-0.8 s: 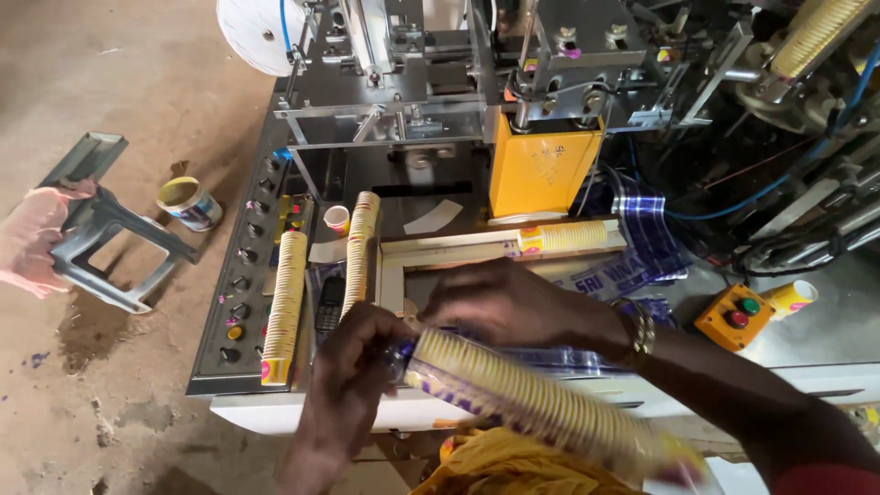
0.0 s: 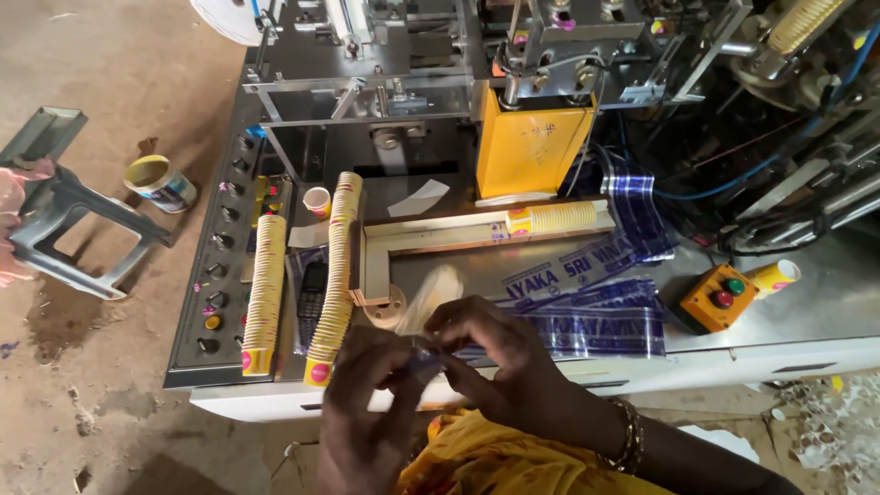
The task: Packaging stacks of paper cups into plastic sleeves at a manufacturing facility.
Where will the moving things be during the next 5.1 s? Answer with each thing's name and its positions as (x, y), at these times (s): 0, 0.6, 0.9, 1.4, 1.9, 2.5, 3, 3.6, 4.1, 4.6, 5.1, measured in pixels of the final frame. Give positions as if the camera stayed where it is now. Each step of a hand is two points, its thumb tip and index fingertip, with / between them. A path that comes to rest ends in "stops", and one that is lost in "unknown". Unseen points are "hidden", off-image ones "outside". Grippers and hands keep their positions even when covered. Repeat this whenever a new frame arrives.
stack of yellow paper cups: (553, 219) (553, 219) (552, 201) (447, 197) stops
stack of yellow paper cups: (803, 23) (803, 23) (803, 23) (803, 23) (803, 23) outside outside (546, 192) (523, 214) (520, 211) (571, 202)
clear plastic sleeve with blue lettering: (567, 271) (567, 271) (567, 271) (560, 247) (626, 209) (611, 202) (595, 198) (567, 186) (566, 163) (564, 163) (555, 159)
right hand: (438, 370)/(440, 340) (449, 345)/(453, 334) (593, 206)/(597, 187) (576, 262)/(573, 254) (714, 165)/(711, 158) outside (707, 71)/(739, 41) (513, 210)/(517, 211) (571, 215)/(574, 204) (504, 232)/(504, 213) (523, 268)/(519, 261)

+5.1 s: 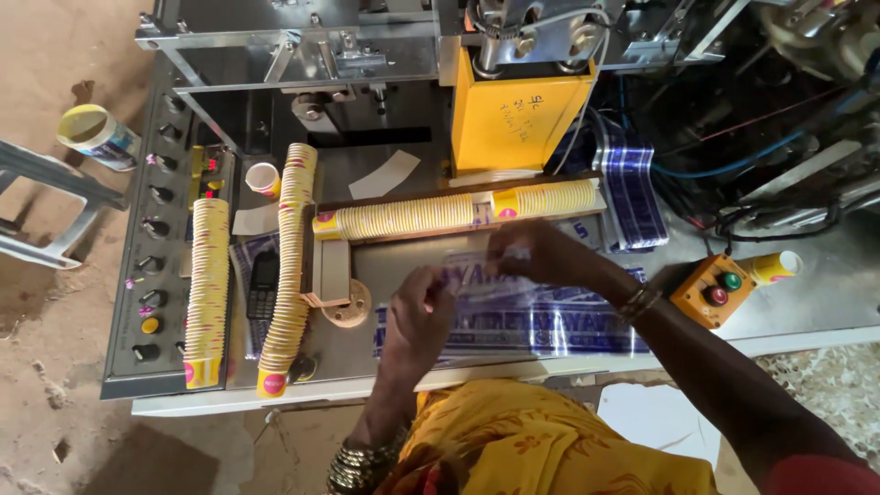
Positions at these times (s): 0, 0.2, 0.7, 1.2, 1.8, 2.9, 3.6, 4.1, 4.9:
stack of yellow paper cups: (395, 219) (395, 219) (395, 219) (395, 219) (395, 219) (472, 361) (440, 355) (369, 408) (396, 331)
clear plastic sleeve with blue lettering: (495, 275) (509, 277) (531, 268) (485, 267) (443, 307) (307, 264) (430, 310) (366, 419) (372, 361)
left hand: (450, 288)/(450, 289) (479, 288)/(469, 306) (482, 289)/(484, 290) (453, 275)/(455, 266) (402, 293)/(403, 293) (367, 191)/(361, 188) (431, 417)/(464, 370) (489, 458)/(529, 404) (301, 436)/(290, 412)
right hand: (491, 276)/(488, 265) (501, 255)/(505, 239) (503, 278)/(504, 273) (515, 308)/(511, 274) (470, 288)/(480, 292) (438, 254)/(444, 193) (504, 451)/(506, 438) (478, 478)/(459, 430) (363, 451)/(358, 452)

